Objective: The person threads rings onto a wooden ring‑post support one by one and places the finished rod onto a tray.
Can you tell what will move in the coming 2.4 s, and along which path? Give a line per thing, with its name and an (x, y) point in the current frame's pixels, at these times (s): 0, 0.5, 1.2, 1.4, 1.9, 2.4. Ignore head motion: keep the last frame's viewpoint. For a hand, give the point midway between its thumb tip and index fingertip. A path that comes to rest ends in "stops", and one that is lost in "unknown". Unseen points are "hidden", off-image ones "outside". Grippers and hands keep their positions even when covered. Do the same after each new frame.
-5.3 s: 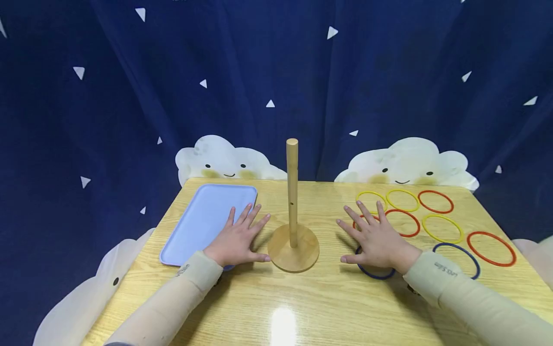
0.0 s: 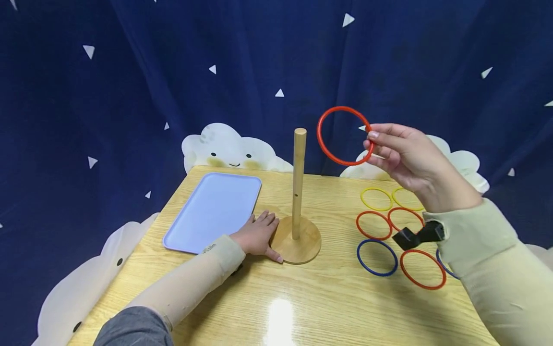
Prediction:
red plastic ring: (346, 136) (302, 155) (303, 227) (303, 232) (297, 234) (294, 236)
right hand: (368, 134) (324, 153) (317, 218) (315, 221) (310, 224) (318, 218)

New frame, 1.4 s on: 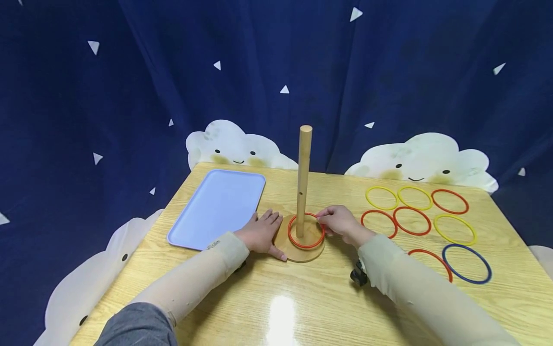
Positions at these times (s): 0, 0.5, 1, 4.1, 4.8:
blue plastic ring: (467, 263) (467, 263) (467, 263) hidden (473, 253)

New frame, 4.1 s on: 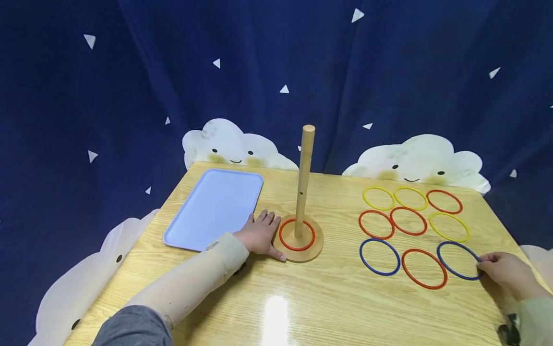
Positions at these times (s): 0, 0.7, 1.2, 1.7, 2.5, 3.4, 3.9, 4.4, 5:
blue plastic ring: hidden (468, 252) (407, 190) (366, 168) (310, 138) (306, 220) (302, 232) stops

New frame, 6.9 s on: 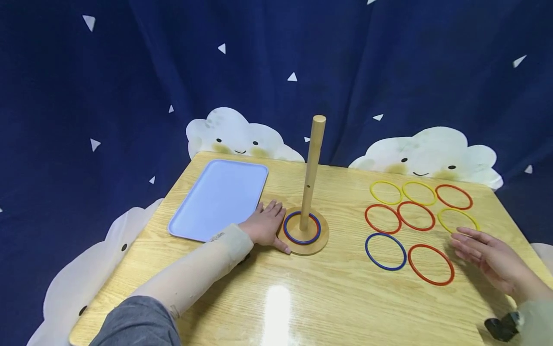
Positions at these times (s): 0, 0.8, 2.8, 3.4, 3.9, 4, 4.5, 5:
red plastic ring: (431, 264) (431, 264) (424, 209) (375, 128) (328, 135) (321, 147) (308, 209) (307, 223)
right hand: (460, 233) (457, 246) (445, 209) (402, 127) (351, 132) (344, 143) (324, 199) (322, 212)

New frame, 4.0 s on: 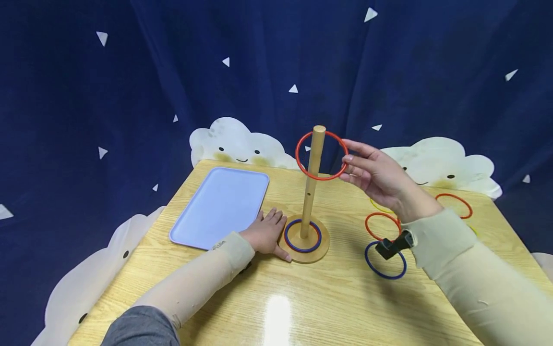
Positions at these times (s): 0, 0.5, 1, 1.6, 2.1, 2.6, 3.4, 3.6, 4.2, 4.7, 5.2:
red plastic ring: (321, 155) (309, 216) (308, 230) (306, 232) (304, 232) stops
right hand: (343, 151) (325, 206) (322, 219) (319, 222) (319, 226) (321, 224) (367, 211) (385, 217) (402, 240) (398, 247) (398, 249)

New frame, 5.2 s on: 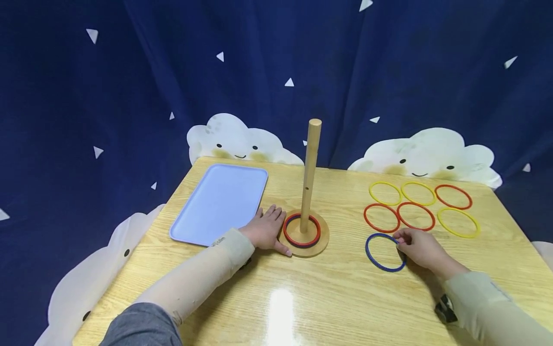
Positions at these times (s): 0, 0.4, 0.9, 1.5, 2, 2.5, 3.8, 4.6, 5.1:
blue plastic ring: (386, 252) (379, 232) (360, 159) (343, 120) (305, 164) (305, 217) (305, 228) (303, 229) (301, 233)
right hand: (398, 242) (395, 228) (382, 157) (359, 119) (326, 160) (321, 209) (319, 220) (317, 220) (322, 215)

